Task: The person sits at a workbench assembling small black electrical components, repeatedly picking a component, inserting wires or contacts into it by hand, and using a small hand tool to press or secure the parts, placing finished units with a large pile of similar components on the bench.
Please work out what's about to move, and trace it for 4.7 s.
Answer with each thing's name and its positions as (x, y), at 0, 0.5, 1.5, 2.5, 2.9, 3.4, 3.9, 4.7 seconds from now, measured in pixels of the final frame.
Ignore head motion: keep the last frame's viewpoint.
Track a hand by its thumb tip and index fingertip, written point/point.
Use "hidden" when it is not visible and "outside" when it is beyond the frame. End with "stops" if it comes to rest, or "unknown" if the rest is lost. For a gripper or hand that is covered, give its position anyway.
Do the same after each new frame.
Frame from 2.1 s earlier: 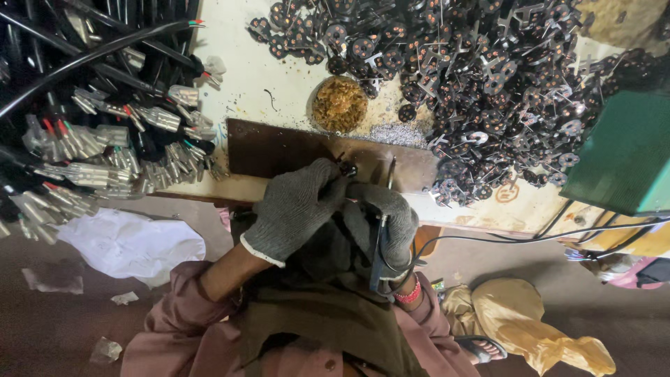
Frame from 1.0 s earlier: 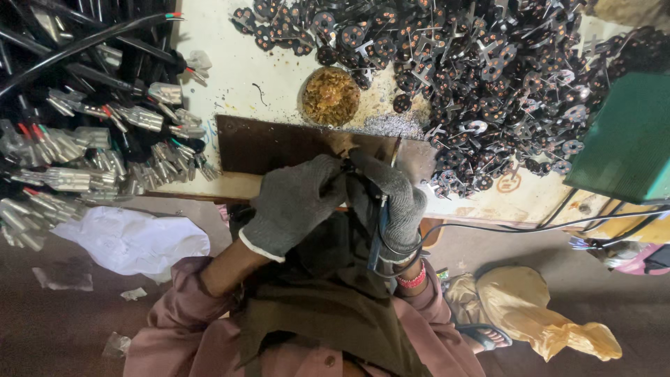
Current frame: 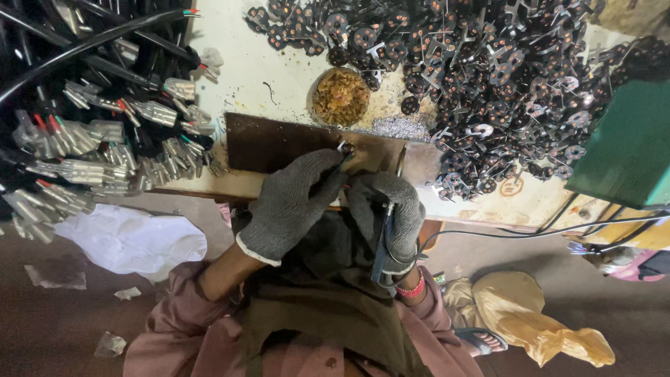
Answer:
blue-handled soldering iron: (388, 218) (396, 208) (397, 230) (378, 234) (388, 221) (388, 225) (409, 237) (389, 232)
black cable with coloured wires: (327, 180) (342, 177) (346, 192) (335, 210) (343, 184) (346, 191) (344, 196) hidden
round black contact disc: (347, 150) (356, 143) (344, 177) (345, 182) (348, 169) (351, 180) (352, 189) (350, 159)
left hand: (339, 181)/(336, 160) (344, 186)/(350, 156) (339, 198)/(339, 197) (325, 213)/(334, 195) (340, 187)/(334, 178) (344, 193)/(340, 183) (344, 200)/(340, 190) (347, 185)/(342, 167)
right hand: (373, 202)/(377, 184) (413, 191)/(392, 174) (354, 202)/(359, 197) (354, 203)/(362, 188) (358, 195)/(369, 178) (357, 201)/(368, 177) (370, 222)/(384, 194) (364, 208)/(371, 197)

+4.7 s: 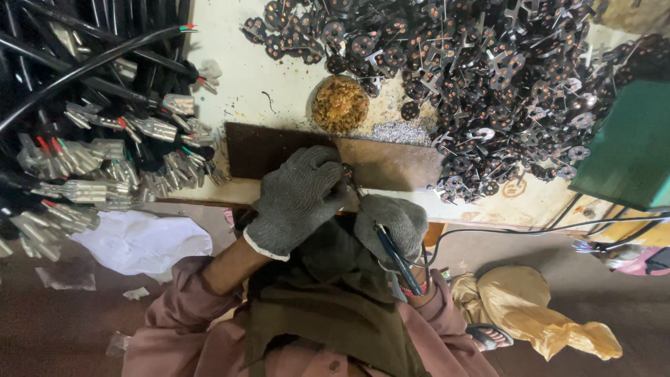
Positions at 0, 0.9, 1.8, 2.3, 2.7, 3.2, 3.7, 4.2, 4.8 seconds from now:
blue-handled soldering iron: (385, 239) (389, 247) (380, 242) (387, 245) (388, 230) (388, 259) (389, 255) (386, 248) (433, 246)
round black contact disc: (347, 170) (346, 186) (346, 180) (348, 181) (350, 168) (351, 200) (349, 191) (348, 182) (342, 201)
left hand: (344, 194)/(339, 177) (342, 206)/(334, 191) (345, 202)/(337, 186) (345, 201)/(336, 191) (347, 182)/(335, 176) (341, 205)/(336, 194) (343, 199)/(336, 195) (342, 194)/(336, 187) (334, 210)/(331, 203)
right hand: (361, 215)/(368, 205) (367, 228)/(373, 219) (356, 214)/(366, 210) (358, 219)/(370, 211) (360, 208)/(370, 198) (358, 232)/(369, 223) (359, 233)/(369, 221) (357, 222)/(368, 214) (425, 232)/(426, 216)

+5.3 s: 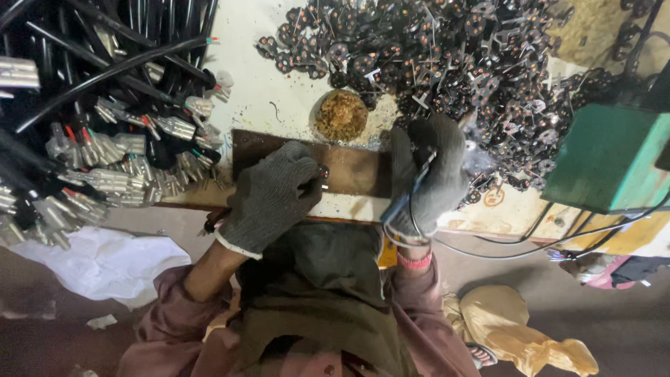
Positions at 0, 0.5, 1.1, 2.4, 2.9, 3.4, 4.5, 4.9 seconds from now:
blue-handled soldering iron: (421, 178) (416, 231) (423, 219) (408, 214) (414, 264) (379, 296) (422, 342) (404, 336)
black cable with coloured wires: (221, 215) (225, 220) (233, 223) (360, 189) hidden hidden hidden hidden
round black contact disc: hidden (389, 177) (380, 170) hidden hidden (357, 228) stops
black cable with coloured wires: hidden hidden hidden hidden hidden hidden (348, 304) (295, 277)
left hand: (318, 180)/(312, 176) (320, 183)/(313, 180) (323, 186)/(316, 183) (351, 208)/(347, 177) (537, 226)/(656, 216) outside (335, 330)/(336, 308) (304, 279)/(302, 269)
right hand: (401, 129)/(425, 121) (393, 193)/(405, 190) (390, 193)/(404, 185) (391, 185)/(405, 175) (397, 222)/(417, 214) (369, 257)/(386, 253) (383, 285)/(383, 262) (382, 277)/(379, 257)

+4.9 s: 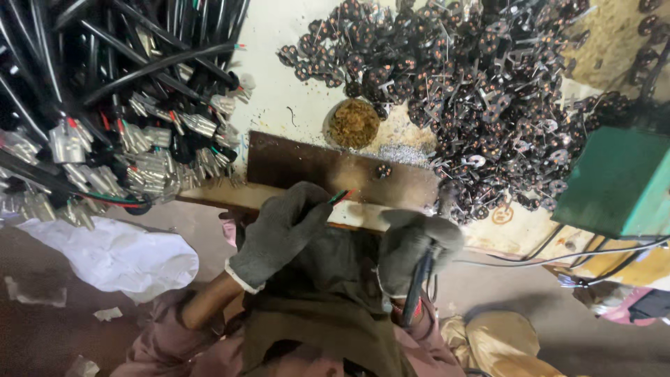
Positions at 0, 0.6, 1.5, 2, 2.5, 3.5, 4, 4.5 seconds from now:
blue-handled soldering iron: (421, 274) (395, 254) (401, 257) (405, 256) (391, 255) (414, 237) (404, 228) (399, 234)
round black contact disc: (383, 171) (383, 171) (383, 171) (383, 171) (383, 171) (383, 171) (374, 181) (350, 185)
black cable with coloured wires: (322, 208) (327, 223) (324, 229) (327, 235) (326, 230) (306, 203) (319, 153) (236, 219)
left hand: (331, 210)/(329, 203) (333, 230)/(333, 217) (333, 230)/(332, 217) (337, 240)/(336, 229) (337, 236)/(343, 228) (332, 193)/(326, 187) (336, 147)/(326, 144) (339, 194)/(333, 188)
right hand: (402, 220)/(400, 202) (350, 233)/(387, 217) (350, 238)/(376, 216) (363, 232)/(391, 215) (395, 231)/(371, 228) (384, 201)/(410, 200) (375, 188)/(402, 188) (357, 212)/(375, 198)

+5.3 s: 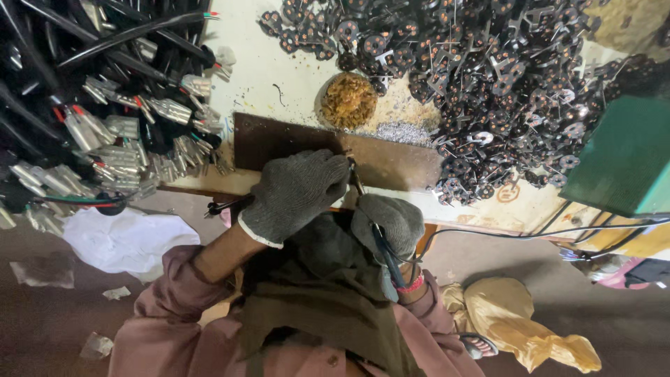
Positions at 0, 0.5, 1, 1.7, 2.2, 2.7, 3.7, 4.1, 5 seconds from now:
blue-handled soldering iron: (379, 236) (380, 235) (382, 234) (378, 230) (379, 234) (381, 234) (418, 256) (394, 246) (401, 238)
black cable with coloured wires: (237, 201) (236, 201) (239, 199) (237, 198) (235, 203) (237, 201) (239, 212) (243, 213) (335, 207)
left hand: (344, 177)/(338, 173) (343, 178)/(339, 171) (344, 176)/(341, 169) (343, 173)/(338, 170) (343, 178)/(340, 169) (344, 178)/(340, 169) (350, 191)/(343, 184) (354, 184)/(339, 180) (340, 214)/(344, 201)
right hand: (355, 211)/(367, 205) (360, 209)/(368, 204) (364, 208)/(374, 206) (357, 206)/(368, 200) (355, 211)/(367, 201) (361, 209)/(371, 203) (402, 213)/(399, 210) (365, 205)/(384, 206) (359, 199)/(379, 195)

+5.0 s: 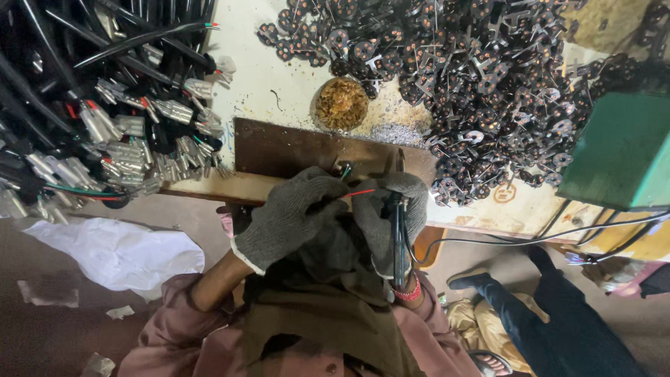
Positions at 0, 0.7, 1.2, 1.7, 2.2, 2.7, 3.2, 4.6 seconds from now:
blue-handled soldering iron: (399, 230) (395, 222) (401, 221) (394, 241) (396, 229) (397, 218) (403, 207) (380, 209)
round black contact disc: (343, 169) (348, 161) (340, 159) (342, 182) (334, 169) (347, 165) (303, 55) (349, 167)
black cable with coloured wires: (333, 199) (324, 196) (324, 193) (318, 191) (315, 194) (325, 189) (310, 103) (329, 182)
left hand: (337, 202)/(340, 189) (335, 198)/(338, 184) (335, 195)/(336, 182) (333, 195)/(334, 198) (331, 200)/(331, 191) (344, 191)/(346, 186) (318, 92)/(311, 91) (340, 178)/(337, 172)
right hand: (357, 193)/(376, 189) (357, 192)/(383, 176) (360, 195)/(390, 173) (380, 216)/(379, 197) (358, 200)/(382, 185) (365, 193)/(399, 180) (381, 173)/(403, 171) (350, 188)/(364, 166)

